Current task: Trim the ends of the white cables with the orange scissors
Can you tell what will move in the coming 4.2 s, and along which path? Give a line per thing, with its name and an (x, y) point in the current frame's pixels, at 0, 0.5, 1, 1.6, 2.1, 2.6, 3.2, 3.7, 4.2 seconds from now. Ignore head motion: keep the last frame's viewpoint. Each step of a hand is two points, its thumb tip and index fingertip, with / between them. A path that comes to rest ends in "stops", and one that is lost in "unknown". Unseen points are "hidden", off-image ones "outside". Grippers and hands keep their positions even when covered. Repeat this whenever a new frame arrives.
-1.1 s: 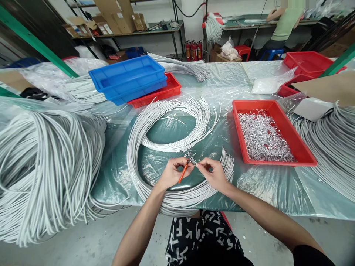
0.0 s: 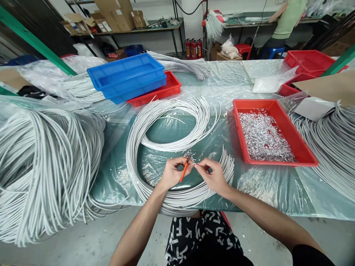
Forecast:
left hand: (195, 168)/(192, 167) (193, 166)/(190, 166) (191, 160)/(189, 163) (196, 168)/(194, 165) (195, 166)/(192, 166) (194, 165)/(190, 167) (195, 164)/(192, 164) (195, 162)/(192, 162) (194, 160)/(191, 162)

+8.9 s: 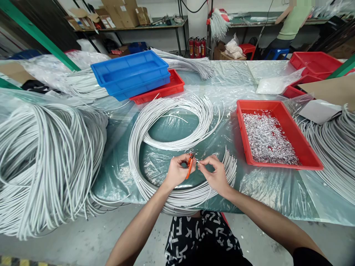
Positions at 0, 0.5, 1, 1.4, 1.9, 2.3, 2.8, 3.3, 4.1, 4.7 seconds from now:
orange scissors: (190, 166) (188, 165) (185, 160) (184, 157) (185, 159) (186, 160) (185, 157) (185, 159) (189, 167) (192, 173)
white cable: (211, 188) (210, 188) (210, 188) (211, 186) (225, 243) hidden hidden hidden hidden hidden
white cable: hidden hidden hidden hidden hidden hidden hidden (223, 190) (209, 181) (212, 183)
left hand: (195, 163)/(194, 165) (195, 162)/(194, 163) (191, 156)/(190, 158) (190, 153)/(188, 156) (190, 155)/(188, 160) (191, 158)/(189, 161) (189, 156)/(187, 159) (189, 156)/(187, 160) (200, 167)/(195, 164) (201, 172)/(191, 174)
right hand: (200, 164)/(200, 168) (200, 163)/(199, 168) (200, 162)/(199, 168) (203, 160)/(199, 165) (252, 223)/(246, 230) (217, 234)/(224, 252) (231, 181)/(235, 175) (232, 184)/(238, 179) (205, 158)/(203, 163) (205, 161)/(202, 167)

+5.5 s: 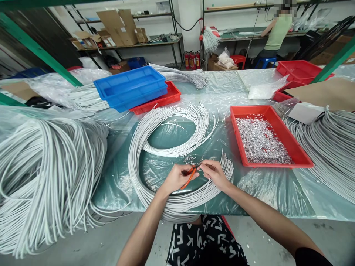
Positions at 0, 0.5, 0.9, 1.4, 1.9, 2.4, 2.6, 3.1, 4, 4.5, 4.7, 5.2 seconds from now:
orange scissors: (190, 177) (189, 177) (189, 178) (190, 178) (186, 174) (185, 174) stops
white cable: (209, 185) (208, 185) (210, 187) (211, 187) (210, 185) (210, 188) (208, 189) stops
left hand: (199, 175)/(190, 179) (199, 176)/(190, 179) (200, 177)/(193, 181) (201, 178)/(193, 182) (197, 173)/(194, 171) (196, 173)/(194, 171) (196, 175)/(193, 174) (196, 175)/(192, 173) (197, 171)/(192, 172) (194, 171)/(192, 175) (194, 171)/(191, 176) (196, 172)/(193, 172)
right hand: (200, 164)/(198, 171) (200, 164)/(199, 171) (201, 166)/(204, 172) (202, 165)/(203, 174) (201, 165)/(200, 173) (197, 169)/(197, 177) (196, 171)/(195, 179) (194, 173)/(195, 177) (197, 171)/(198, 177) (196, 173)/(196, 178) (195, 173)/(195, 178) (196, 170)/(200, 176)

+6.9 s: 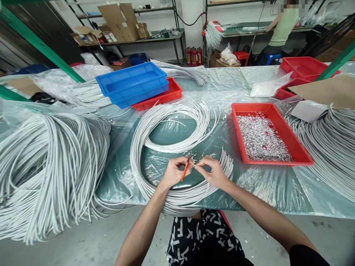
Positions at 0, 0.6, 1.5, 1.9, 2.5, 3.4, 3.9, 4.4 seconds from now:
orange scissors: (185, 169) (185, 169) (185, 170) (185, 170) (183, 167) (179, 158) stops
white cable: (209, 186) (208, 186) (208, 185) (208, 185) (208, 187) (209, 185) (219, 239) hidden
left hand: (193, 168)/(192, 168) (194, 168)/(192, 167) (194, 167)/(193, 168) (194, 167)/(193, 169) (192, 163)/(190, 164) (184, 155)/(184, 154) stops
right hand: (197, 166)/(198, 172) (196, 166)/(198, 173) (196, 165)/(197, 175) (196, 165)/(197, 175) (195, 167)/(198, 176) (200, 168)/(201, 176) (238, 217)/(229, 226) (233, 182)/(232, 178)

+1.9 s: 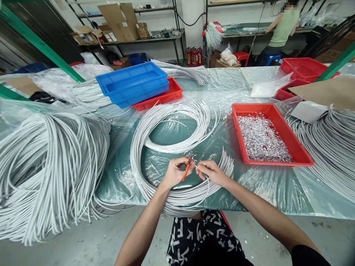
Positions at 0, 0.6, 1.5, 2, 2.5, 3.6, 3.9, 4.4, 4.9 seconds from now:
orange scissors: (186, 170) (183, 167) (179, 158) (181, 159) (180, 158) (180, 158) (180, 158) (180, 158) (186, 161)
white cable: (209, 185) (208, 187) (210, 186) (219, 240) hidden hidden hidden hidden hidden
white cable: hidden hidden hidden hidden hidden hidden (225, 189) (228, 197) (216, 185)
left hand: (195, 167)/(193, 169) (193, 163)/(191, 164) (184, 155)/(185, 154) (186, 156)/(186, 155) (185, 156)/(185, 155) (186, 156)/(185, 157) (186, 156)/(185, 157) (186, 157)/(185, 157) (191, 160)/(190, 162)
right hand: (197, 165)/(198, 175) (196, 168)/(199, 176) (201, 168)/(202, 176) (238, 218)/(230, 226) (234, 183)/(233, 179) (237, 177)/(234, 164) (241, 183)/(236, 170) (244, 191)/(244, 193) (214, 164)/(210, 169)

